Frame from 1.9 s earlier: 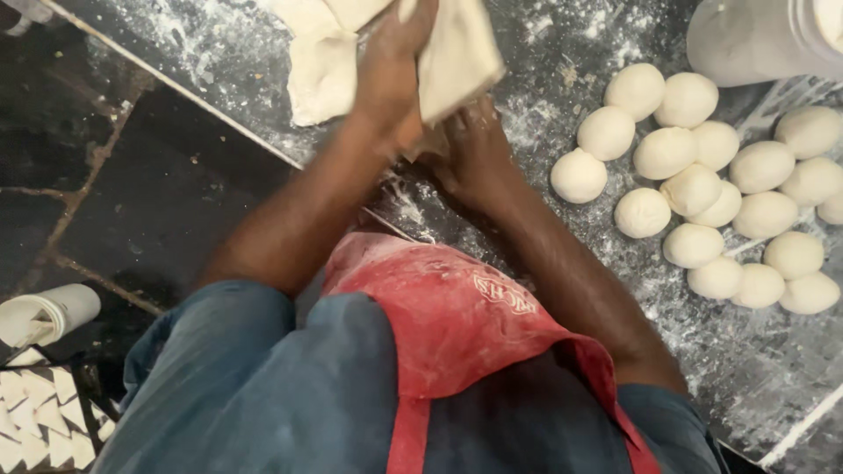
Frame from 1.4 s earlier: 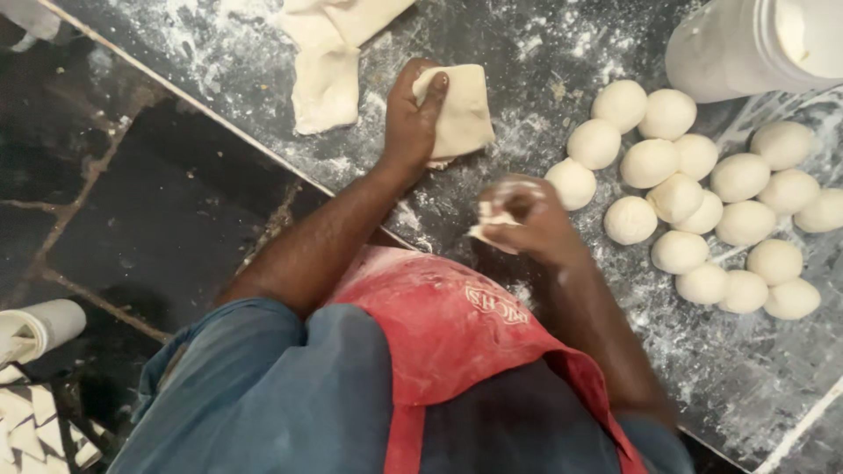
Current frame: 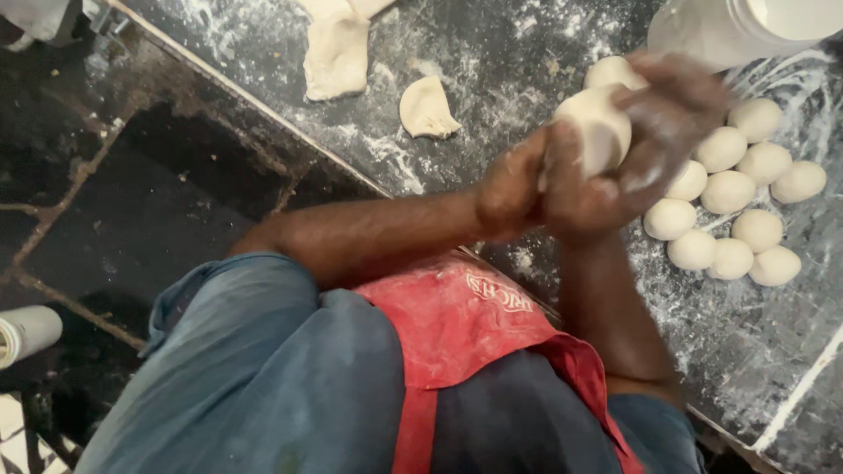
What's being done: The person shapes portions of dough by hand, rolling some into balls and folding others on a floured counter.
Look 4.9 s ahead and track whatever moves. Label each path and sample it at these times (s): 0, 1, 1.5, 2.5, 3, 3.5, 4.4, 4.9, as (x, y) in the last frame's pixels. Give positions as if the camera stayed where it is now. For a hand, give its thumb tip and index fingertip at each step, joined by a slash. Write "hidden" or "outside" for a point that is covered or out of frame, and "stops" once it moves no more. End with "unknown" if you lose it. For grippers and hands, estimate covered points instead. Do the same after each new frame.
dough portion shaped into a ball: (593, 128) (581, 161) (543, 165) (476, 173) (590, 154) stops
dough portion shaped into a ball: hidden hidden hidden hidden hidden hidden (458, 109) (420, 79)
left hand: (549, 129)/(623, 129) (509, 87)/(641, 55) (458, 26)/(598, 19) (409, 33)/(536, 22) outside unknown
right hand: (557, 149)/(601, 117) (545, 159)/(583, 130) (540, 146)/(571, 121) (501, 168)/(516, 150) (590, 179)/(598, 171) (426, 145)/(427, 108) (462, 141)/(474, 110) (472, 203)/(477, 188)

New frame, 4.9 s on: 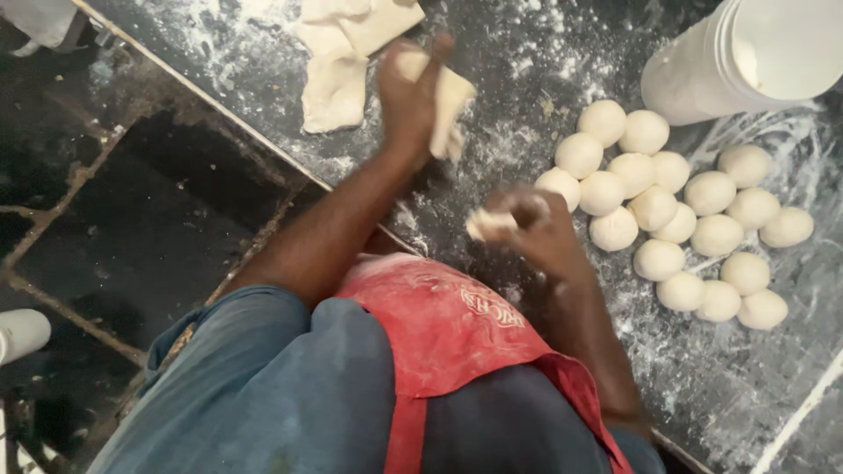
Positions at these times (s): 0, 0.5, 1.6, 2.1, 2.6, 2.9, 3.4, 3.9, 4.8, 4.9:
dough portion shaped into a ball: (445, 103) (524, 146) (563, 173) (515, 205) (551, 176) (540, 176) (545, 99) stops
flat dough piece: hidden hidden hidden hidden hidden hidden hidden (490, 56) (426, 138) (390, 145)
small dough bit: (490, 225) hidden hidden hidden hidden hidden (514, 151) (532, 96) hidden hidden
left hand: (436, 43)/(428, 55) (539, 149)/(529, 141) (486, 92)/(622, 73) (494, 64)/(624, 61) (487, 55)/(621, 48) (487, 70)/(610, 65) unknown
right hand: (486, 226)/(492, 211) (550, 136)/(514, 119) (561, 158)/(586, 121) (501, 214)/(526, 181) (509, 178)/(545, 145) (506, 156)/(549, 124) (549, 128)/(573, 100) (523, 114)/(532, 96) (426, 173)/(427, 146) (423, 160)/(423, 144)

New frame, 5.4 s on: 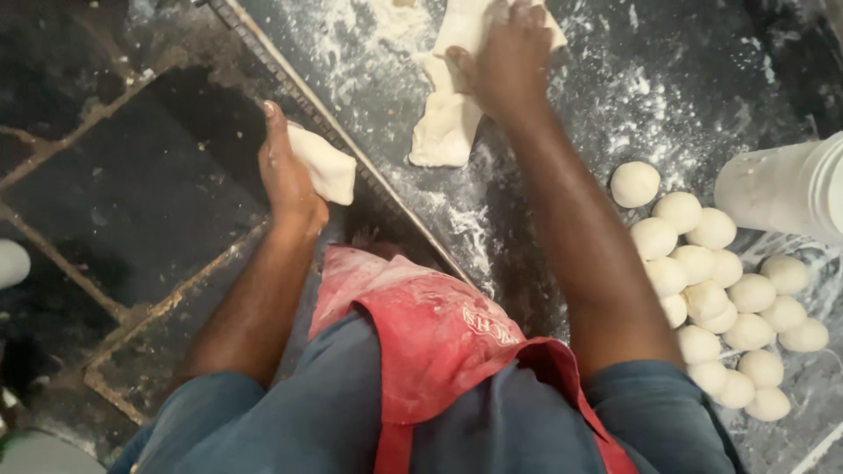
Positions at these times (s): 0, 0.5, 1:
flat dough piece: (323, 163) (533, 195) (529, 168)
flat dough piece: (537, 26) (542, 142) (624, 198)
left hand: (265, 109)/(300, 128) (503, 87)/(536, 90) (641, 139)/(616, 149)
right hand: (451, 44)/outside (543, 216)/(558, 200) (631, 258)/(630, 247)

